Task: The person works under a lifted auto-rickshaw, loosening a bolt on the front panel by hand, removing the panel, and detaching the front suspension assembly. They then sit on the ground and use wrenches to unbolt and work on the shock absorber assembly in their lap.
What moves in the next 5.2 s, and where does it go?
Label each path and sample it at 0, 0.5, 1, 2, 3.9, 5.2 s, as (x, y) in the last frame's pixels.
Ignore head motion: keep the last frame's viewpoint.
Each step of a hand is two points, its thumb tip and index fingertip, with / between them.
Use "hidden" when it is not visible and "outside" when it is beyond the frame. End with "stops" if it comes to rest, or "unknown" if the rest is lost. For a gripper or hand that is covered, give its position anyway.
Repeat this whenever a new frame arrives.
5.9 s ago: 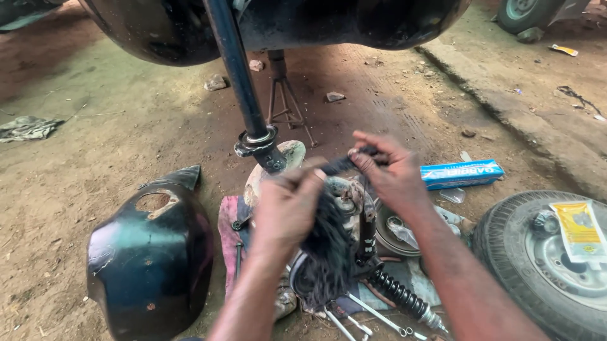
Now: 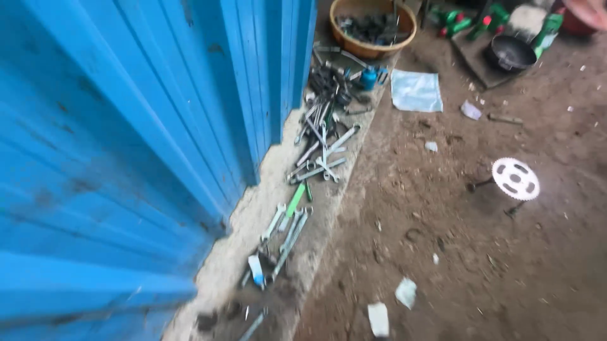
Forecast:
open-ended wrench: hidden hidden hidden hidden (341, 269) outside
offset ring spanner: (317, 134) (317, 134) (317, 134) (303, 124) (368, 243) outside

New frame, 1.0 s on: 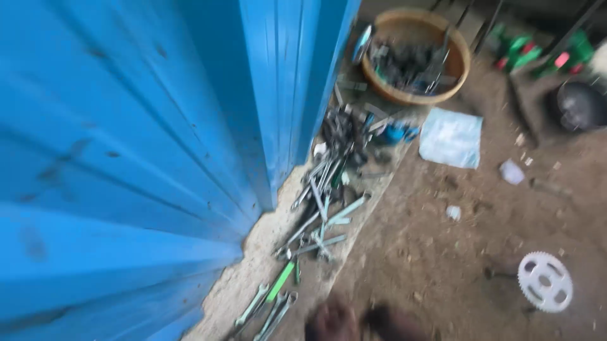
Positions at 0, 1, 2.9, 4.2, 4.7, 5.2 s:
offset ring spanner: (318, 199) (304, 184) outside outside outside outside
right hand: (372, 323)/(366, 319) (310, 206)/(310, 208) outside outside outside outside

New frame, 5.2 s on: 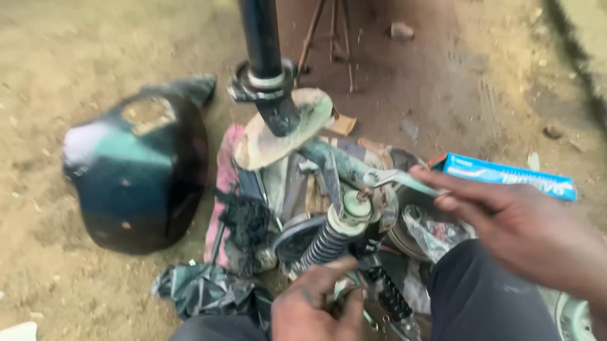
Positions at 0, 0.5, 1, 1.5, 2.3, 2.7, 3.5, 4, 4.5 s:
front fork and shock absorber assembly: (299, 140) (299, 140) (299, 140) (300, 154) (297, 141) (290, 140) (299, 155) (324, 135) (311, 145)
open-ended wrench: outside (388, 285) (409, 251) (410, 230) (390, 212) (389, 211) (401, 226) (407, 217) (384, 206)
offset ring spanner: (408, 182) (394, 209) (391, 200) (395, 205) (385, 192) (384, 183) (401, 206) (410, 195) (404, 199)
right hand: (445, 209)/(421, 183) (413, 225)/(393, 199) (422, 241)/(395, 193) (414, 225)/(396, 196) (403, 210)/(391, 189) (405, 203)/(390, 181) (419, 227)/(404, 192) (429, 227)/(418, 189) (425, 228)/(408, 195)

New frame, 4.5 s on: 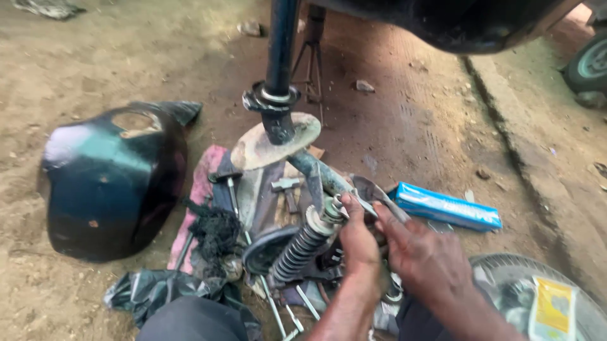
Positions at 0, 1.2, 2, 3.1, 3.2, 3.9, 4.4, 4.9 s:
front fork and shock absorber assembly: (292, 153) (285, 168) (281, 170) (281, 167) (280, 167) (281, 166) (276, 164) (269, 149)
open-ended wrench: (351, 214) (364, 254) (341, 253) (354, 239) (354, 240) (332, 190) (313, 185) hidden
offset ring spanner: (368, 208) hidden (372, 244) stops
left hand: (340, 200)/(371, 214) (371, 255)/(378, 248) (343, 256)/(323, 217) (347, 241)/(323, 214) (347, 242)/(322, 214) (342, 242)/(317, 204) (339, 237)/(311, 207) (340, 242)/(307, 201)
right hand: (384, 234)/(372, 204) (373, 237)/(373, 228) (357, 274)/(353, 252) (362, 254)/(354, 239) (362, 254)/(356, 239) (311, 132)/(323, 144) (269, 102)/(279, 125) (209, 154)/(212, 140)

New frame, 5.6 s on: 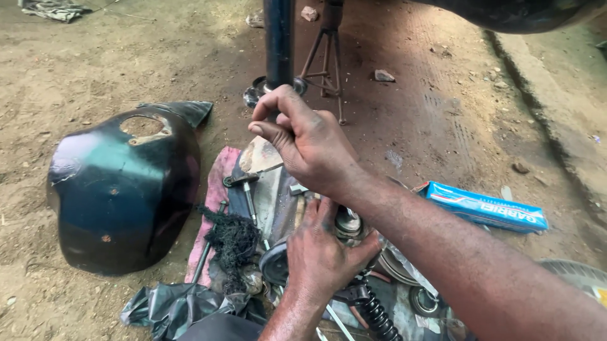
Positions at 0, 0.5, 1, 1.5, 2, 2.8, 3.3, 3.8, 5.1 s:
front fork and shock absorber assembly: (285, 161) (303, 149) (288, 152) (284, 157) (295, 164) (292, 158) (289, 157) (291, 160) (289, 169)
open-ended wrench: hidden (397, 213) (329, 210) (408, 217) (407, 234) (405, 266) (392, 258) (393, 200) (341, 180)
left hand: (377, 238)/(341, 192) (375, 229)/(341, 184) (386, 233)/(329, 189) (376, 234)/(359, 218) (364, 223)/(351, 209) (368, 233)/(349, 217) (363, 226)/(345, 217) (375, 235)/(355, 218) (382, 243)/(354, 223)
right hand: (260, 126)/(263, 114) (451, 183)/(443, 184) (287, 133)/(313, 109) (416, 218)/(410, 212) (310, 294)/(297, 283) (396, 278)/(403, 263) (382, 274)/(387, 259) (421, 188)/(406, 183) (336, 159)/(329, 166)

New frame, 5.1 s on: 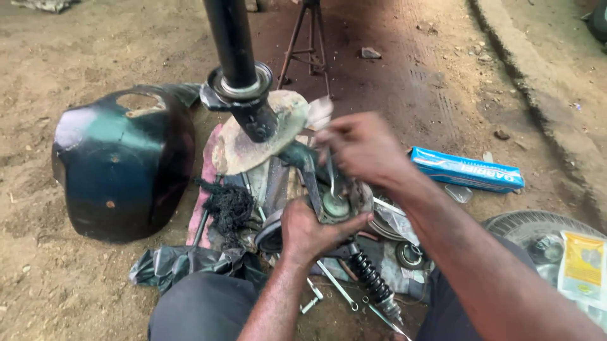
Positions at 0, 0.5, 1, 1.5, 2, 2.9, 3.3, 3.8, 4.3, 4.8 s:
front fork and shock absorber assembly: (280, 145) (272, 136) (261, 141) (271, 140) (268, 152) (269, 145) (264, 157) (265, 161) (270, 159) (282, 147)
open-ended wrench: (328, 156) (373, 217) (334, 147) (289, 192) (371, 239) hidden hidden hidden hidden hidden
small shock absorber nut: (330, 187) (330, 187) (330, 187) (330, 187) (330, 187) (330, 187) (352, 185) (356, 184) (358, 191) hidden
left hand: (367, 217)/(343, 199) (352, 211)/(323, 185) (349, 209)/(330, 190) (352, 214)/(335, 197) (357, 213)/(342, 190) (312, 124)/(321, 130) (314, 134)/(307, 136) (312, 134)/(307, 140) (318, 140)/(315, 149) (334, 147)/(333, 158)
right hand: (323, 135)/(317, 142) (371, 242)/(371, 235) (342, 117)/(333, 132) (285, 180)/(282, 185) (356, 257)/(355, 247) (379, 214)/(369, 169) (377, 222)/(362, 190) (375, 218)/(361, 180) (391, 211)/(366, 184) (421, 179)/(426, 185)

